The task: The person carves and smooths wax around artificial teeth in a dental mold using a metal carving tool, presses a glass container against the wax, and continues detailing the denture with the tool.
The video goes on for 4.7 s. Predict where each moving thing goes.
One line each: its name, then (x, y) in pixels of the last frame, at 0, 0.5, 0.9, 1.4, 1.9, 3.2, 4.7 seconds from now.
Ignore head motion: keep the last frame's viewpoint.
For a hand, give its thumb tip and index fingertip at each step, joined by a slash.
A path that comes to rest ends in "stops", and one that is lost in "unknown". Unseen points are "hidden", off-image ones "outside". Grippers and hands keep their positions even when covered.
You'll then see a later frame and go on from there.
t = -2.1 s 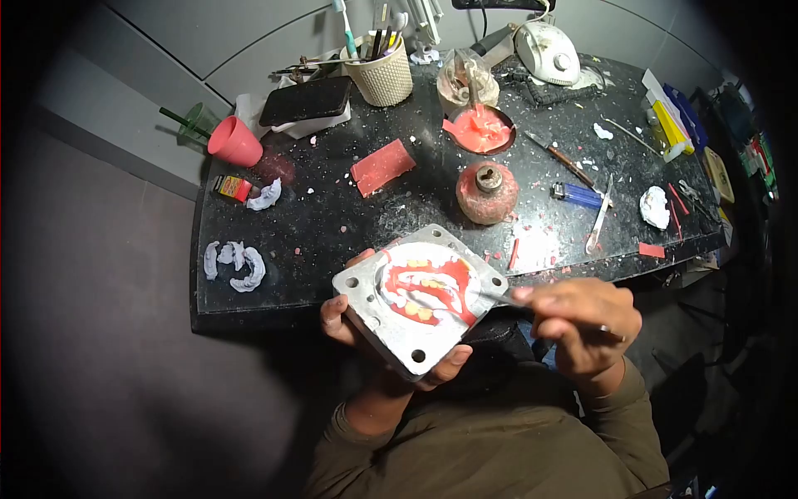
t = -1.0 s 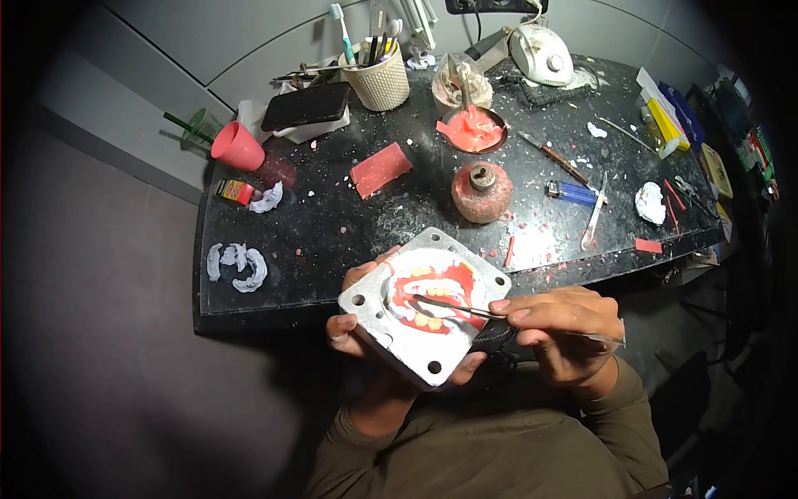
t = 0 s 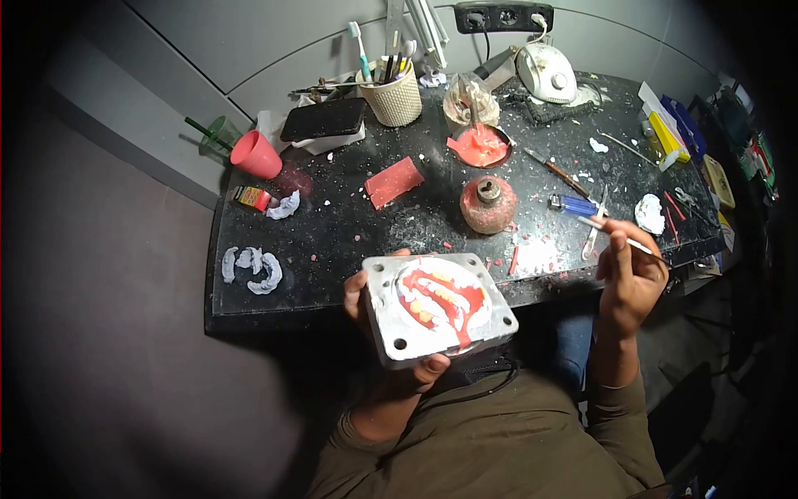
metal denture flask with wax and teeth: (439, 306) (471, 353) (491, 387) (496, 394) (507, 382) (465, 350) (376, 215)
double-ended metal wax spatula: (617, 236) (598, 250) (568, 273) (576, 253) (576, 253) (576, 253) (536, 134)
left hand: (444, 361)/(351, 265) (371, 361)/(433, 245) (355, 369)/(480, 257) (366, 344)/(502, 274) (410, 331)/(525, 277) (399, 297)/(504, 279) (317, 174)/(403, 159)
right hand: (617, 233)/(609, 219) (590, 249)/(591, 229) (554, 299)/(576, 238) (578, 285)/(586, 252) (624, 233)/(619, 209) (590, 236)/(600, 236) (548, 136)/(548, 135)

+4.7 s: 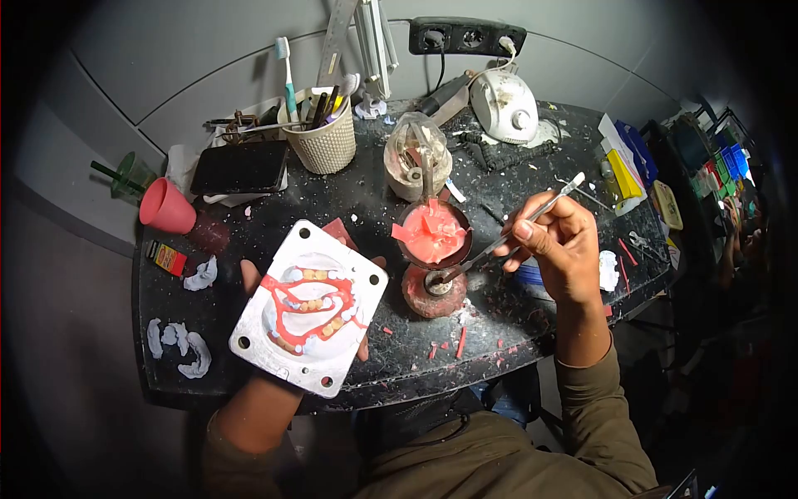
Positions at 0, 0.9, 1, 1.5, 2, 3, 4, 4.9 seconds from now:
metal denture flask with wax and teeth: (308, 308) (318, 318) (319, 318) (330, 329) stops
double-ended metal wax spatula: (511, 232) (516, 214) (513, 215) (528, 249) (469, 341) (459, 342) (522, 240) (505, 290)
left hand: (234, 257)/(336, 235) (249, 258)/(354, 247) (250, 258)/(352, 246) (251, 270)/(353, 262) (245, 270)/(360, 274) (249, 272)/(358, 267) stops
right hand: (520, 223)/(519, 219) (526, 202)/(527, 204) (525, 202)/(525, 203) (547, 233)/(546, 233) (456, 355)/(473, 333) (433, 357)/(449, 331) (546, 229)/(549, 229) (512, 287)/(523, 284)

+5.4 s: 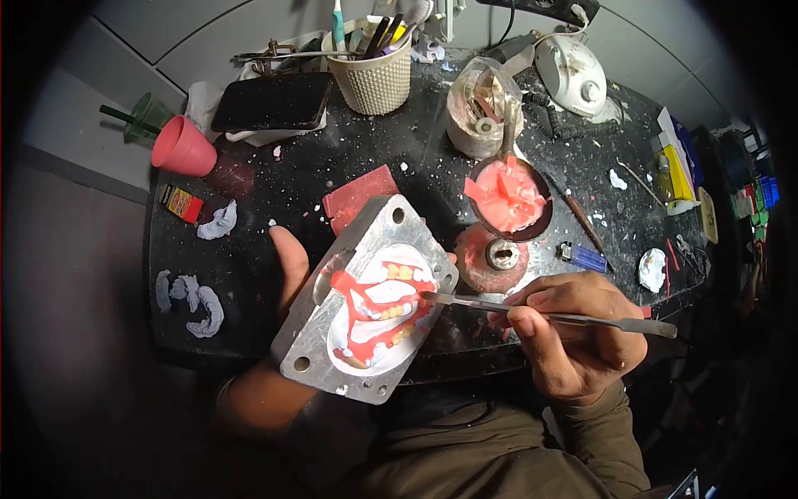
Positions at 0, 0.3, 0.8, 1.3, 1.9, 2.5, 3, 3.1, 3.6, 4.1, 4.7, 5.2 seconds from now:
double-ended metal wax spatula: (549, 316) (547, 313) (552, 298) (602, 260) (603, 267) (548, 314) (548, 316) (548, 316) (548, 313) (601, 301) (602, 259) (601, 261)
left hand: (266, 222)/(405, 227) (268, 223)/(405, 226) (270, 222)/(406, 229) (278, 215)/(411, 222) (279, 217)/(403, 219) (273, 209)/(425, 226) (274, 213)/(415, 228) (273, 213)/(416, 229) (274, 215)/(417, 230) (274, 217)/(412, 224) (286, 211)/(421, 223) (288, 206)/(432, 228)
right hand: (501, 321)/(534, 299) (500, 319)/(529, 297) (518, 301)/(545, 287) (628, 251)/(628, 251) (621, 261)/(621, 257) (506, 322)/(531, 303) (505, 322)/(530, 305) (505, 323)/(529, 304) (501, 319)/(526, 306) (596, 298)/(604, 288) (630, 259)/(617, 250) (633, 260)/(620, 251)

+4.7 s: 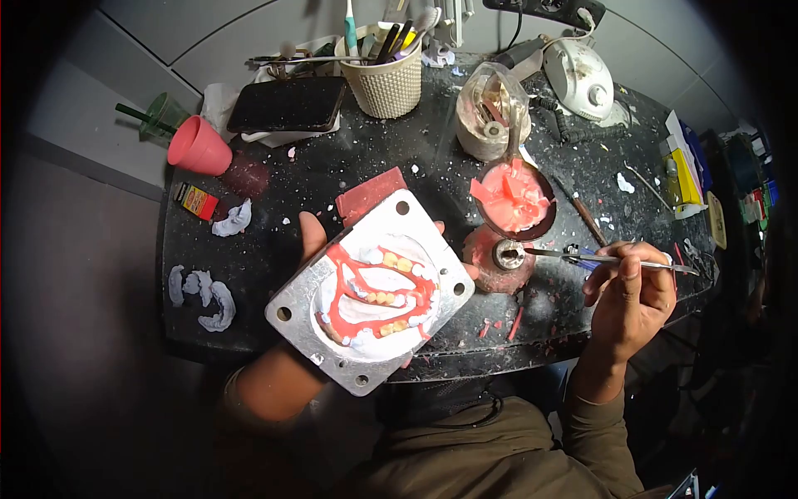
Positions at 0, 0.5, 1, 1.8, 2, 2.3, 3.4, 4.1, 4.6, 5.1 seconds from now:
metal denture flask with wax and teeth: (370, 293) (371, 294) (369, 295) (366, 293) (367, 290) (366, 287) (348, 253) (357, 239) (348, 267) (356, 280)
double-ended metal wax spatula: (606, 259) (606, 262) (621, 252) (595, 258) (590, 260) (565, 292) stops
flat-handled metal scalpel: hidden hidden hidden hidden hidden hidden (622, 316) (610, 290) (625, 295) (649, 316)
left hand: (299, 209)/(429, 224) (301, 204)/(440, 228) (294, 208)/(427, 222) (300, 205)/(439, 221) (296, 206)/(433, 219) (297, 206)/(431, 214) (245, 206)/(403, 177) (308, 236)/(397, 231) (324, 212)/(416, 201) (256, 235)/(419, 202)
right hand: (633, 259)/(621, 251) (637, 260)/(624, 252) (641, 244)/(627, 249) (599, 246)/(596, 260) (600, 252)/(594, 263) (613, 264)/(605, 263) (576, 317)/(580, 315) (631, 301)/(636, 294) (643, 309)/(643, 302) (625, 326)/(624, 325)

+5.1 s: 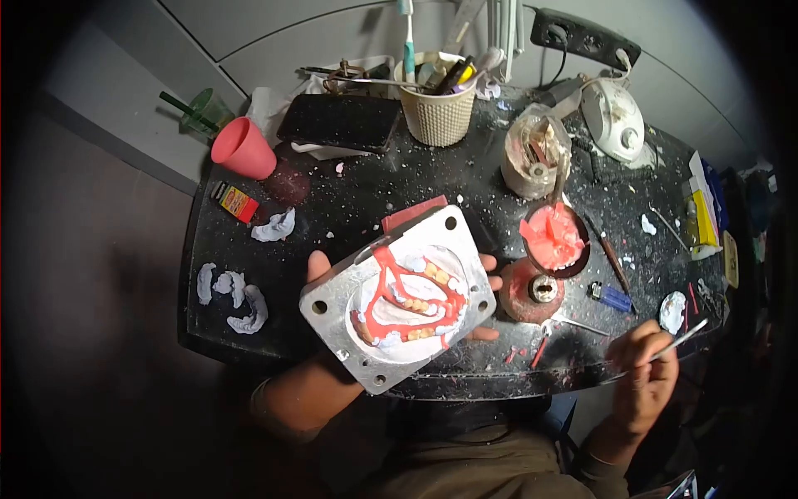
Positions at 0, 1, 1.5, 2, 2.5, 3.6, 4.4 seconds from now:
metal denture flask with wax and teeth: (399, 299) (410, 315) (407, 315) (406, 312) (409, 315) hidden hidden
flat-handled metal scalpel: (661, 351) (512, 391) (523, 386) (522, 384) (533, 382) stops
left hand: (306, 243)/(462, 231) (324, 297)/(465, 234) (319, 294)/(456, 238) (322, 287)/(456, 236) (327, 241)/(458, 258) unknown
right hand: (639, 359)/(638, 358) (485, 380)/(489, 363) (490, 369)/(487, 356) (490, 367)/(486, 351) (480, 366)/(486, 344) (484, 364)/(484, 348) (486, 358)/(488, 343)

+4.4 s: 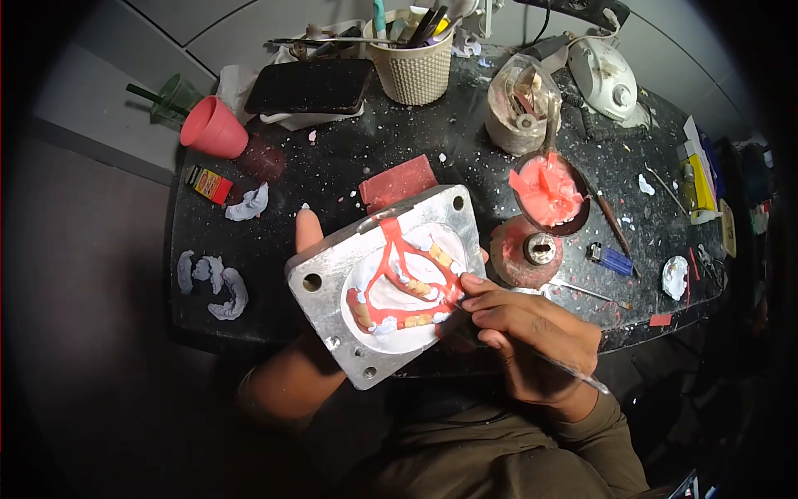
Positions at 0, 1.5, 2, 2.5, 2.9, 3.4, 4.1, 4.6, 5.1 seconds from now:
metal denture flask with wax and teeth: hidden (395, 293) (396, 292) (392, 287) (395, 285) (383, 274) (371, 266) stops
flat-handled metal scalpel: (531, 349) (530, 368) (534, 360) (530, 353) (609, 359) (540, 361) (509, 360) stops
right hand: (476, 331)/(478, 314) (481, 357)/(474, 333) (481, 354)/(476, 329) (476, 337)/(473, 321) (550, 381)/(555, 342) (491, 343)/(491, 326) (455, 330)/(455, 311) (455, 325)/(457, 307) (463, 331)/(461, 314)

